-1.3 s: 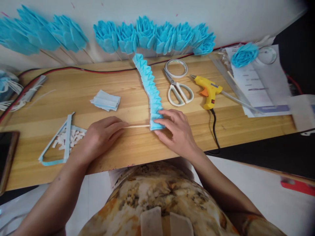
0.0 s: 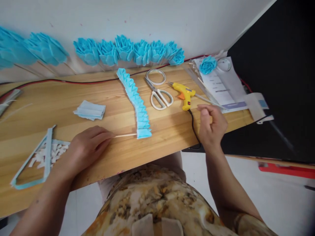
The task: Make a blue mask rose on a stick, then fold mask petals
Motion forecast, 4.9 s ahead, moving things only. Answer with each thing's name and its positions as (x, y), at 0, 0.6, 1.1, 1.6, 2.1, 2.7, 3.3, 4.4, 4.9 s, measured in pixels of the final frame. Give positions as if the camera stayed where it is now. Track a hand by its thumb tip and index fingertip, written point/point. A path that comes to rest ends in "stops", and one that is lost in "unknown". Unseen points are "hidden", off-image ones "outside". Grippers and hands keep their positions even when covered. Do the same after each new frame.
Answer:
white tape roll: (156, 77) (156, 77) (156, 77) (156, 77) (155, 73) (154, 64) (135, 97) (140, 100) (144, 108)
left hand: (108, 139)/(113, 138) (109, 139)/(113, 137) (109, 138)/(114, 137) (111, 139)/(114, 136) (104, 138)/(110, 133) (120, 116)/(126, 104) (106, 81)/(121, 96) (120, 104)/(122, 116) (117, 118)/(128, 122)
right hand: (203, 111)/(196, 108) (201, 102)/(198, 98) (198, 94)/(194, 89) (210, 89)/(206, 84) unknown

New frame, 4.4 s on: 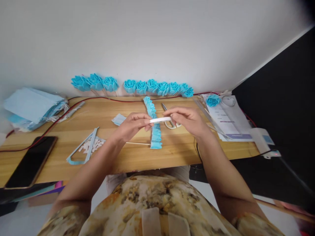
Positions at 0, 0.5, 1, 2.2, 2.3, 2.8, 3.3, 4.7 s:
white tape roll: (160, 120) (163, 125) (163, 124) (143, 108) (143, 109) (145, 111) (150, 116) (164, 107)
white-handled scissors: (167, 113) (167, 113) (167, 113) (174, 114) (173, 123) (168, 134) (163, 133) (182, 141)
left hand: (153, 121)/(151, 127) (152, 127)/(154, 131) (152, 126)/(154, 129) (131, 104)/(145, 114) (136, 108)/(146, 114) (142, 113)/(146, 121) (148, 120)/(153, 125) (169, 115)/(166, 118)
right hand: (168, 117)/(161, 118) (176, 119)/(171, 126) (175, 119)/(171, 125) (174, 120)/(172, 111) (177, 129)/(169, 118) (183, 142)/(157, 134) (178, 140)/(152, 135) (183, 152)/(167, 138)

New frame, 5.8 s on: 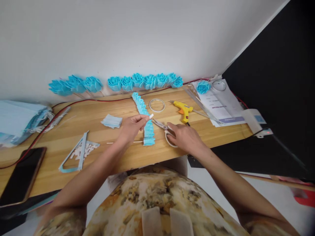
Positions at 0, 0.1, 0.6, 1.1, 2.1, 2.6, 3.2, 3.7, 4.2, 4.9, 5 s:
white-handled scissors: (166, 128) (166, 128) (148, 125) stops
small white piece of tape: (151, 116) (151, 116) (148, 117) (155, 96) (134, 96) (133, 96) (134, 95) (135, 95) stops
left hand: (150, 118)/(149, 121) (150, 118)/(150, 120) (140, 115)/(142, 118) (132, 96)/(132, 95) (132, 96)/(131, 97) (131, 94)/(132, 97) (133, 96)/(134, 98) (133, 95)/(134, 99) (135, 97)/(135, 99) stops
right hand: (170, 134)/(169, 126) (170, 131)/(170, 126) (154, 115)/(154, 118) (158, 95)/(159, 99) (135, 96)/(136, 98) (135, 95)/(137, 97) (137, 95)/(138, 97) (136, 95)/(138, 97) (146, 85)/(143, 94) (140, 97)/(137, 90) (140, 96)/(137, 90)

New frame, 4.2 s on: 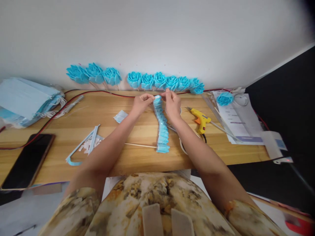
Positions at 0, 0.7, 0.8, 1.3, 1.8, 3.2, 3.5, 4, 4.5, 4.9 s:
right hand: (169, 87)/(162, 95) (159, 98)/(156, 90) (159, 98)/(157, 90) (156, 99)/(153, 92) (159, 99)/(156, 91) (155, 100)/(152, 94) (156, 99)/(152, 95) (160, 98)/(155, 93) (156, 100)/(152, 94) (158, 100)/(153, 94)

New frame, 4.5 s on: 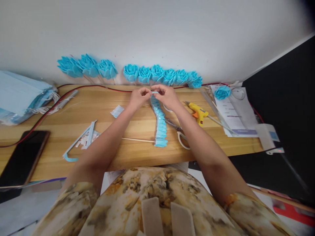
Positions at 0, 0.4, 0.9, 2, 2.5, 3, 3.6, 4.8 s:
right hand: (154, 94)/(150, 88) (155, 94)/(151, 88) (157, 92)/(154, 87) (158, 92)/(155, 86) (158, 91)/(156, 93) (156, 94)/(154, 96) (156, 95)/(154, 97) (165, 89)/(163, 85)

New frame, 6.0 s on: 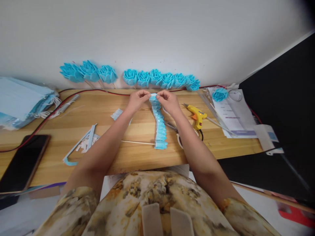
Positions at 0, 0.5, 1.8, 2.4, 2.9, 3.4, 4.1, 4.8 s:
right hand: (156, 96)/(155, 97) (159, 94)/(157, 91) (156, 98)/(153, 99) (156, 99)/(154, 100) (157, 99)/(154, 99) (157, 98)/(154, 99) (158, 98)/(155, 99) (159, 96)/(157, 88)

